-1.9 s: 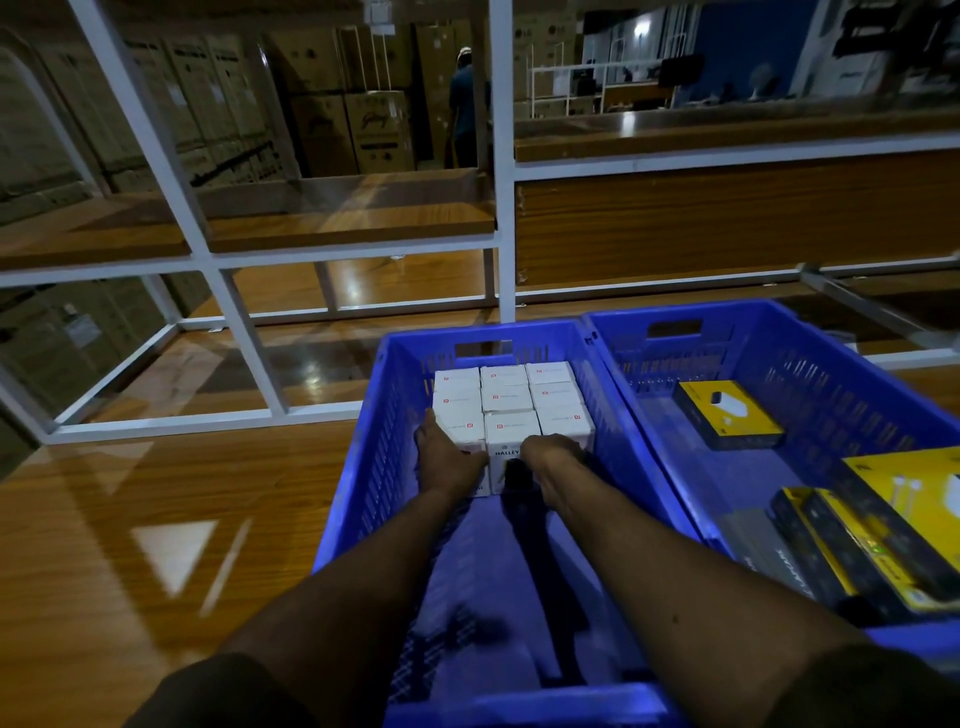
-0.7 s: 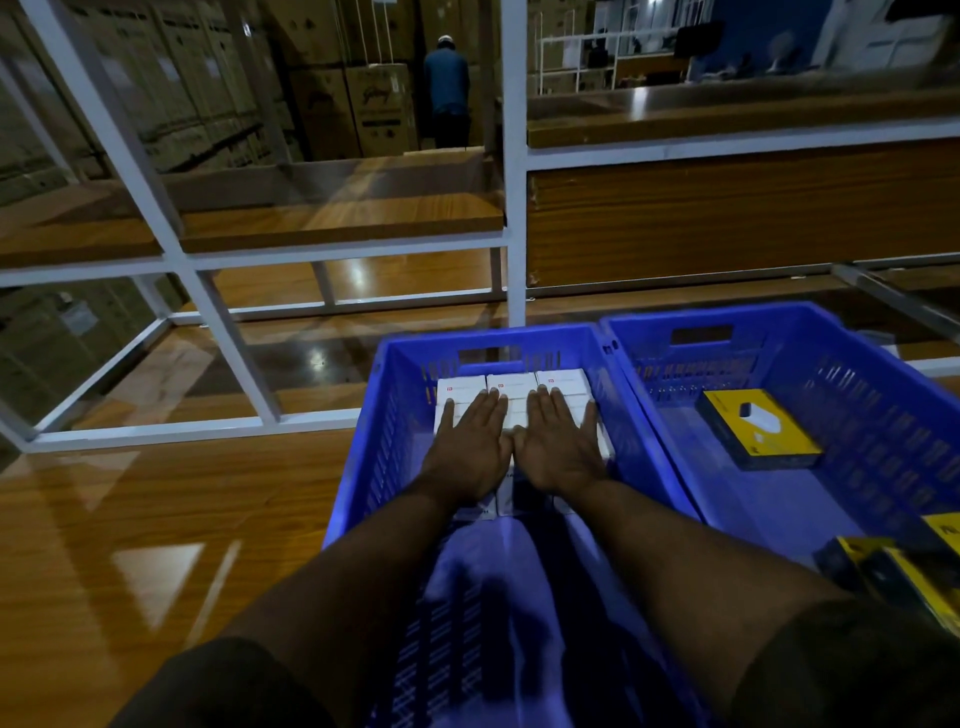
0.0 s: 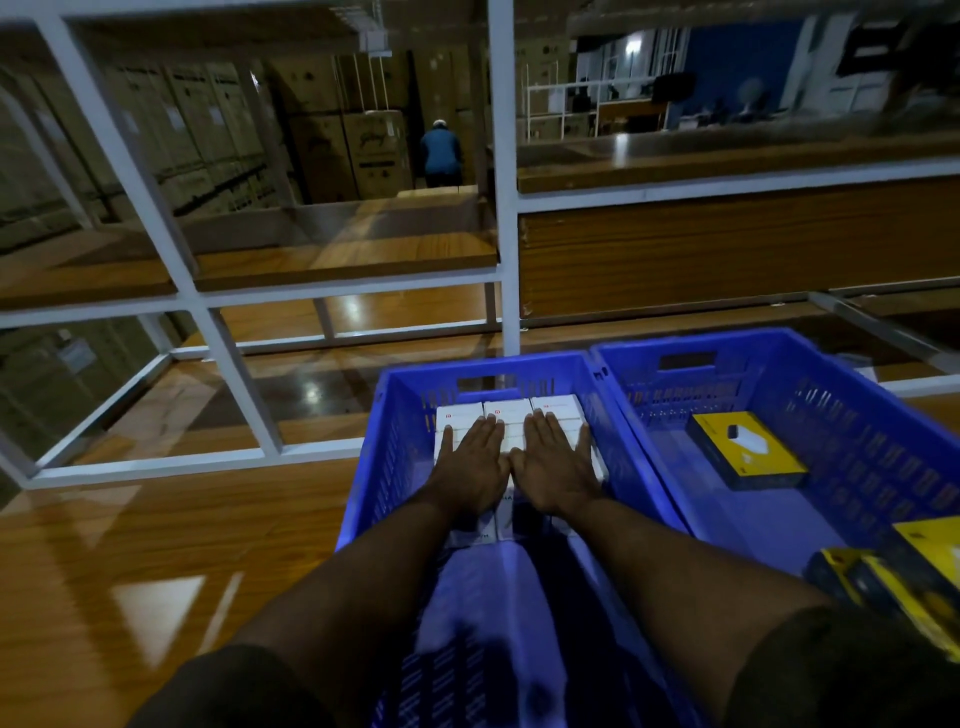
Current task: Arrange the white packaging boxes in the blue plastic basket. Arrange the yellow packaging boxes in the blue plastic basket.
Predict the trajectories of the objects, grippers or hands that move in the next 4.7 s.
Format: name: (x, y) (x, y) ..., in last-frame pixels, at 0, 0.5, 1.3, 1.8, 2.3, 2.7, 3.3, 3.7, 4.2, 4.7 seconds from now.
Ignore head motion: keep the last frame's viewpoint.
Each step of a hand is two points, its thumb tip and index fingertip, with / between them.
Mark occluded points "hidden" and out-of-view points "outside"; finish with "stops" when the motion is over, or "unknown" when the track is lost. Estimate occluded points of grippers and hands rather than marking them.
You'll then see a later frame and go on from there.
yellow charger box: (933, 552) (933, 552) (933, 552) (889, 549) (761, 430) (751, 359) (720, 376) (706, 383) (702, 385) (683, 429)
left hand: (504, 452)/(498, 420) (512, 443)/(504, 409) (762, 497)/(745, 469) outside (850, 392)/(800, 371) (817, 379)/(797, 377) (738, 360)/(740, 363) (728, 382)/(749, 400) (700, 363)/(732, 403) (716, 420)/(727, 427)
right hand: (516, 446)/(532, 413) (532, 445)/(548, 411) (758, 435)/(765, 412) (898, 447)/(893, 457) (916, 412)/(883, 431) (848, 360)/(853, 369) (806, 381)/(798, 387) (804, 385)/(773, 355) (795, 365)/(769, 365) (757, 436)/(739, 433)

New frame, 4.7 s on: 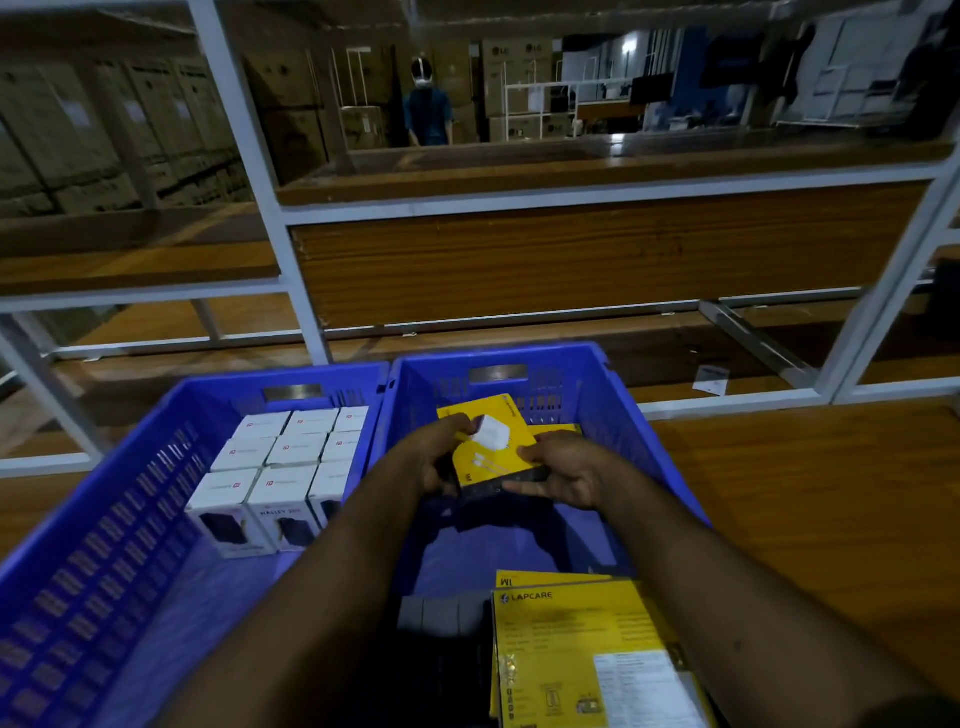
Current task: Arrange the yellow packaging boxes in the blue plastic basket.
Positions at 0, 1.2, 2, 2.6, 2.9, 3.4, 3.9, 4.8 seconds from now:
yellow charger box: (490, 443) (490, 441) (494, 466) stops
yellow charger box: (543, 578) (543, 578) (543, 578) (543, 578) (530, 566) (506, 545) (572, 504) (521, 454)
left hand: (476, 437)/(483, 445) (521, 459)/(495, 424) (532, 489)/(521, 475) (520, 493)/(516, 459) (507, 495)/(499, 474) (499, 479)/(494, 482) (558, 531)/(530, 496) (540, 495)/(569, 518)
right hand: (513, 453)/(512, 449) (539, 488)/(550, 465) (527, 505)/(533, 524) (491, 573)/(491, 579) (493, 574)/(498, 587) (514, 566)/(493, 552) (569, 460)/(565, 439) (543, 429)/(520, 442)

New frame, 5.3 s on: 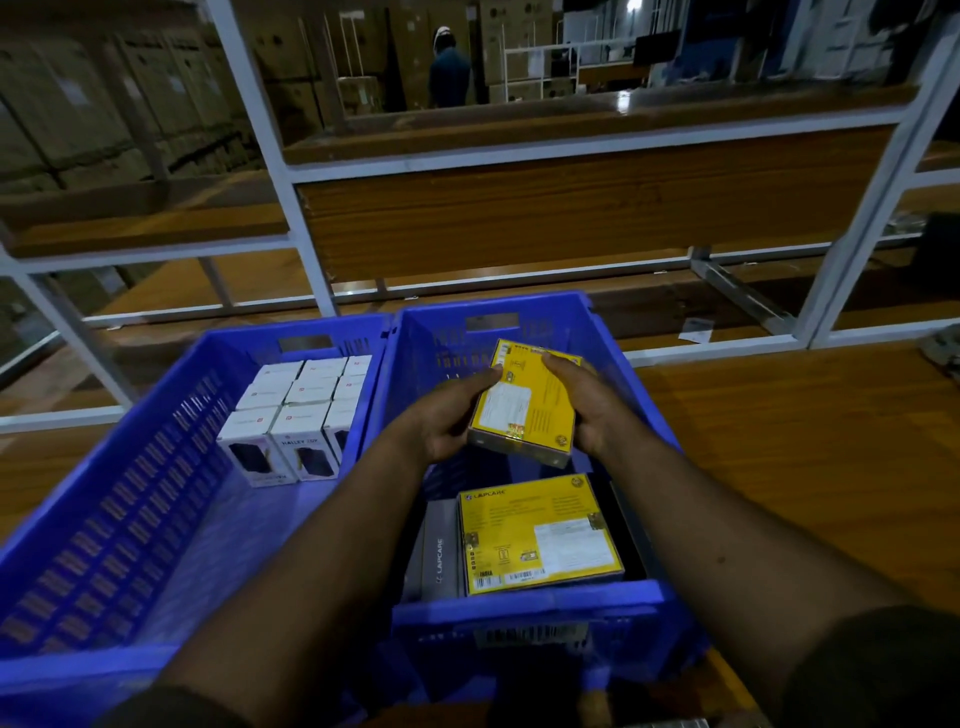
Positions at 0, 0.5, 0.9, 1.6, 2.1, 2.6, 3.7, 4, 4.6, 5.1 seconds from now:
yellow charger box: (526, 402) (518, 377) (515, 376) (500, 377) (524, 395) (529, 375) (558, 373) stops
left hand: (498, 371)/(514, 386) (490, 368)/(504, 371) (468, 372)/(493, 345) (473, 387)/(479, 376) (506, 412)/(507, 416) (514, 395)/(520, 389) (528, 421)/(504, 403) (506, 425)/(494, 417) (494, 411)/(497, 415) (498, 406)/(499, 414)
right hand: (537, 356)/(533, 359) (534, 353)/(525, 357) (532, 366)/(518, 372) (518, 390)/(514, 375) (546, 400)/(546, 402) (537, 443)/(536, 445) (526, 444)/(537, 444) (488, 472)/(513, 481) (511, 511)/(496, 497) (514, 494)/(490, 475)

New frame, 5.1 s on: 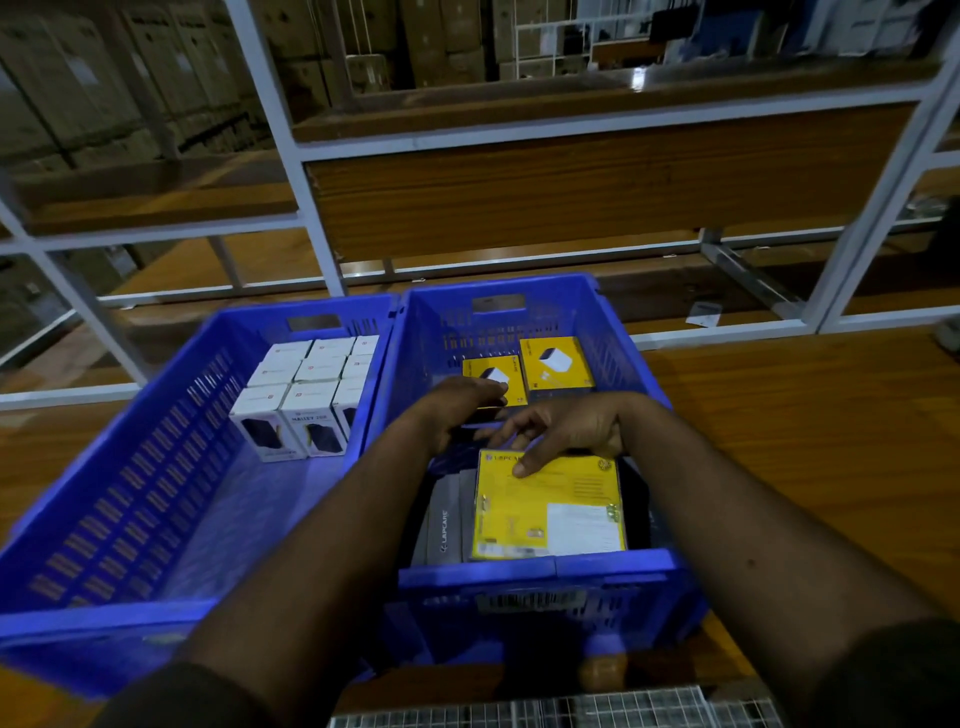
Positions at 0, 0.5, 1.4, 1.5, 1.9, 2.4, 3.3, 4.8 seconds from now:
yellow charger box: (547, 504) (530, 395) (517, 387) (520, 390) (514, 383) (508, 363) (510, 350) (501, 376)
left hand: (504, 385)/(504, 392) (486, 354)/(494, 377) (485, 362)/(496, 359) (493, 367)/(501, 361) (476, 363)/(475, 344) (481, 393)/(473, 390) (460, 336)/(466, 353) (458, 336)/(485, 363)
right hand: (518, 469)/(494, 451) (541, 361)/(536, 363) (570, 334)/(544, 379) (573, 337)/(544, 382) (528, 390)/(532, 374) (533, 390)/(537, 376) (539, 342)/(533, 351) (532, 379)/(518, 351)

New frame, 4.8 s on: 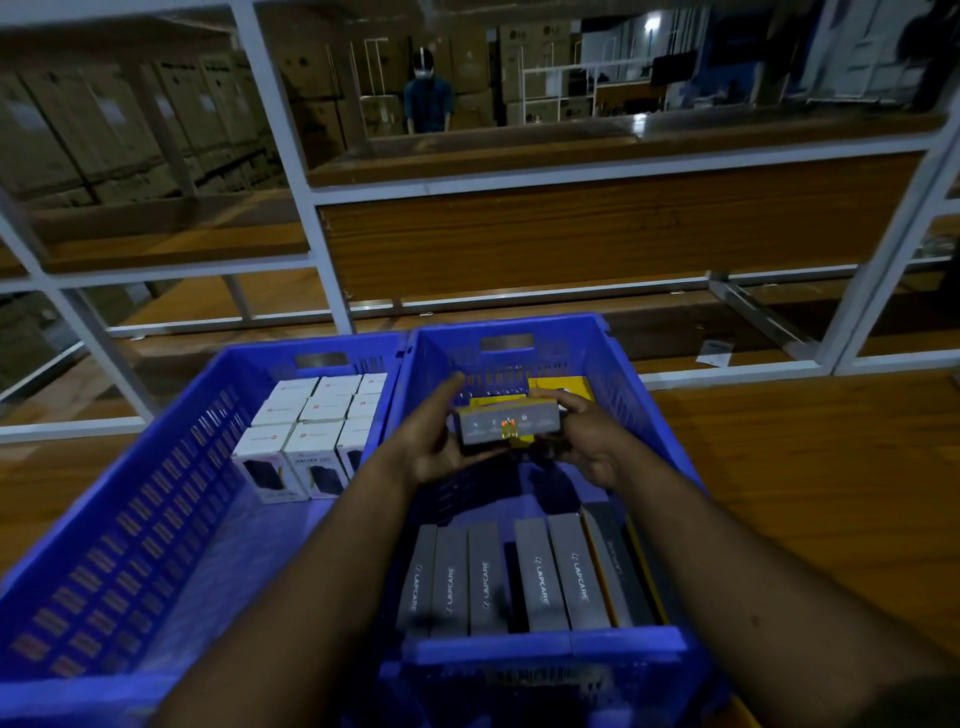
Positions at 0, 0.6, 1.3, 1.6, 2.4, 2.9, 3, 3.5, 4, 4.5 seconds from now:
yellow charger box: (510, 422) (488, 409) (496, 403) (499, 401) (504, 401) (497, 403) stops
left hand: (467, 381)/(494, 408) (469, 409)/(468, 422) unknown
right hand: (542, 425)/(528, 396) (525, 452)/(524, 456) (536, 441)/(541, 446) (535, 438)/(539, 445) (537, 447)/(543, 452) (533, 479)/(541, 485) (521, 493)/(537, 503) (492, 532)/(530, 534) (505, 549)/(511, 518) (503, 481)/(533, 483)

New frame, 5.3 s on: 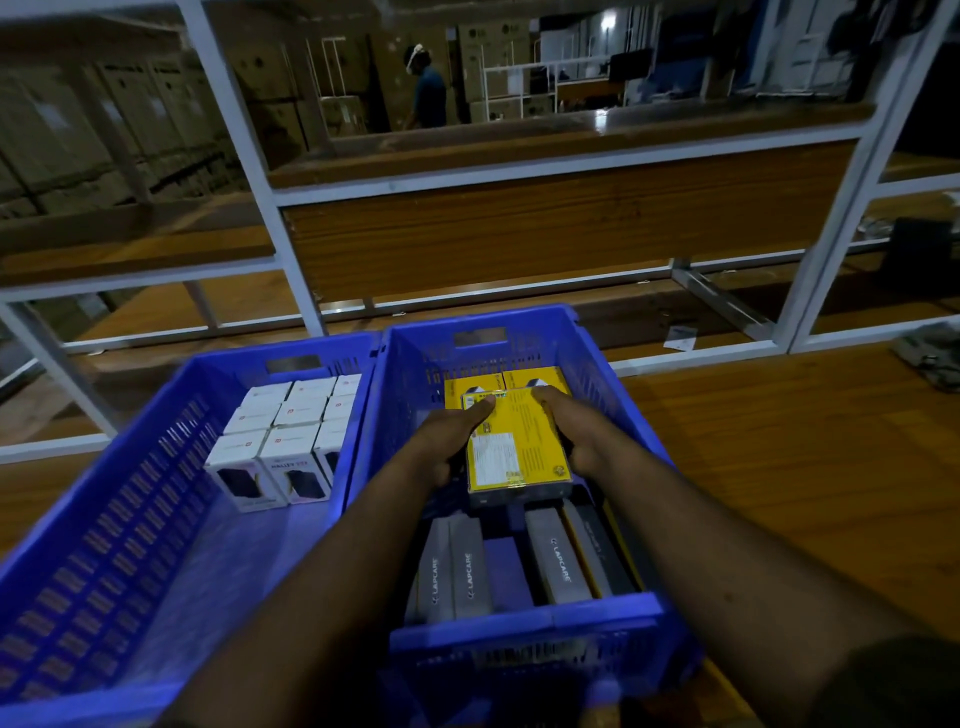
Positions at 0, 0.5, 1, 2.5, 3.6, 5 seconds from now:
yellow charger box: (514, 444) (501, 408) (489, 402) (503, 393) (520, 426) (543, 454)
left hand: (498, 401)/(495, 422) (434, 363)/(485, 398) (472, 400)/(478, 400) (486, 394)/(494, 398) (446, 370)/(489, 422) (552, 475)/(545, 492)
right hand: (528, 390)/(523, 402) (508, 395)/(510, 372) (515, 402)/(507, 360) (532, 390)/(530, 392) (541, 363)/(543, 385) (560, 477)/(570, 463)

